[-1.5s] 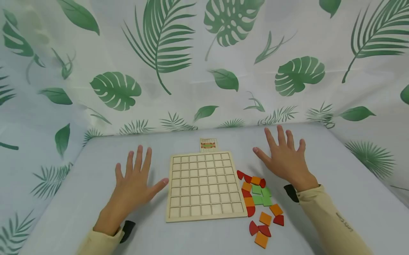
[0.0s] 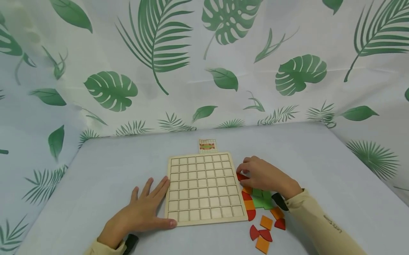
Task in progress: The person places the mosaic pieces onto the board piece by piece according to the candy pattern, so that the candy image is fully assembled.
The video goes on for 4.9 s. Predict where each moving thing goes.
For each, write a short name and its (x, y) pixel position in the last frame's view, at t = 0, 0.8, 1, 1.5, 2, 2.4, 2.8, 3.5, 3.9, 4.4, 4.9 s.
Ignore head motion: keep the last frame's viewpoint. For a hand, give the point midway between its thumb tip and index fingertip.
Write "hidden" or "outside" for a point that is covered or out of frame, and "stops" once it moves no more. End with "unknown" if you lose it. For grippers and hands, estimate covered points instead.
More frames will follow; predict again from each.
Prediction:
red quarter-circle mosaic piece: (240, 177) (242, 171) (245, 170) (235, 161) (210, 157) (188, 163) (175, 169) (173, 177) stops
right hand: (244, 179) (249, 171) (252, 168) (245, 160) (219, 156) (198, 162) (185, 168) (183, 175) (184, 175) (183, 176) (190, 171)

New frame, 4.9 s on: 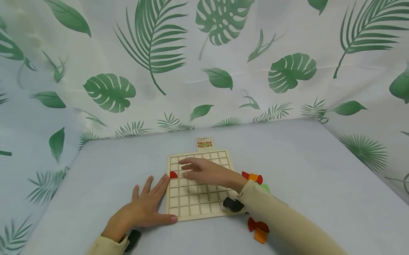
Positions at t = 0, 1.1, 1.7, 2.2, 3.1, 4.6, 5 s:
orange square mosaic piece: (253, 177) (253, 177) (253, 178) (255, 179) (240, 155) (180, 172) (175, 176)
right hand: (189, 168) (255, 164) (259, 178) (261, 177) (248, 153) (189, 169) (184, 173)

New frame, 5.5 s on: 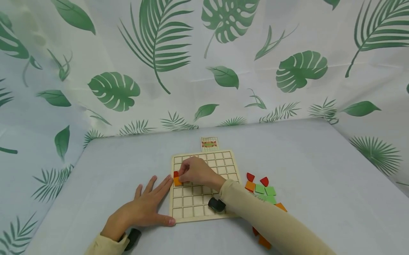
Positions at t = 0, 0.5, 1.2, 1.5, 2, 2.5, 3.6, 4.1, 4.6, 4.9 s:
right hand: (188, 179) (188, 180) (190, 179) (205, 171) (242, 157) (265, 171) (271, 182) stops

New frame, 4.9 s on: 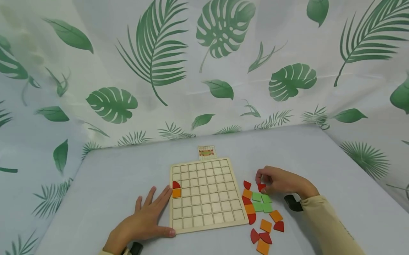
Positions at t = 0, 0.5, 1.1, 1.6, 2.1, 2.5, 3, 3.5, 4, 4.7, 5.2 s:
red quarter-circle mosaic piece: (261, 187) (260, 182) (235, 166) (207, 167) (184, 179) (178, 194) (176, 202) stops
right hand: (267, 188) (266, 180) (242, 164) (216, 165) (196, 178) (187, 192) (185, 198) (185, 198) (184, 198) (191, 192) (220, 173)

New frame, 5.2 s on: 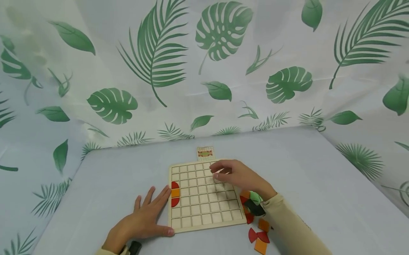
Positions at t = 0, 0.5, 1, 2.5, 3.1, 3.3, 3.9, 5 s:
red quarter-circle mosaic piece: (245, 185) (245, 185) (245, 185) (239, 174) (224, 175) (217, 175) (195, 177) (184, 183)
right hand: (218, 173) (240, 171) (249, 183) (248, 172) (232, 172) (226, 172) (204, 174) (192, 180)

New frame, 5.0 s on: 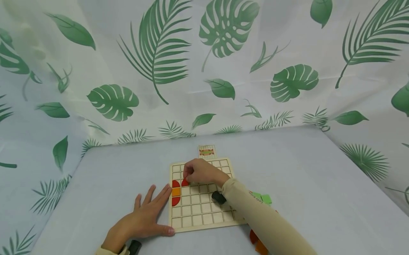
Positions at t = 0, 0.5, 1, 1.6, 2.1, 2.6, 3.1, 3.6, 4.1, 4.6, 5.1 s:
light green square mosaic piece: (256, 196) (256, 196) (256, 196) (256, 196) (256, 196) (256, 195) (255, 190) (257, 189) (247, 185) (233, 182) (214, 179)
right hand: (194, 179) (194, 179) (200, 176) (228, 174) (253, 179) (258, 193) (259, 190) (261, 185) (253, 182) (241, 179) (222, 176)

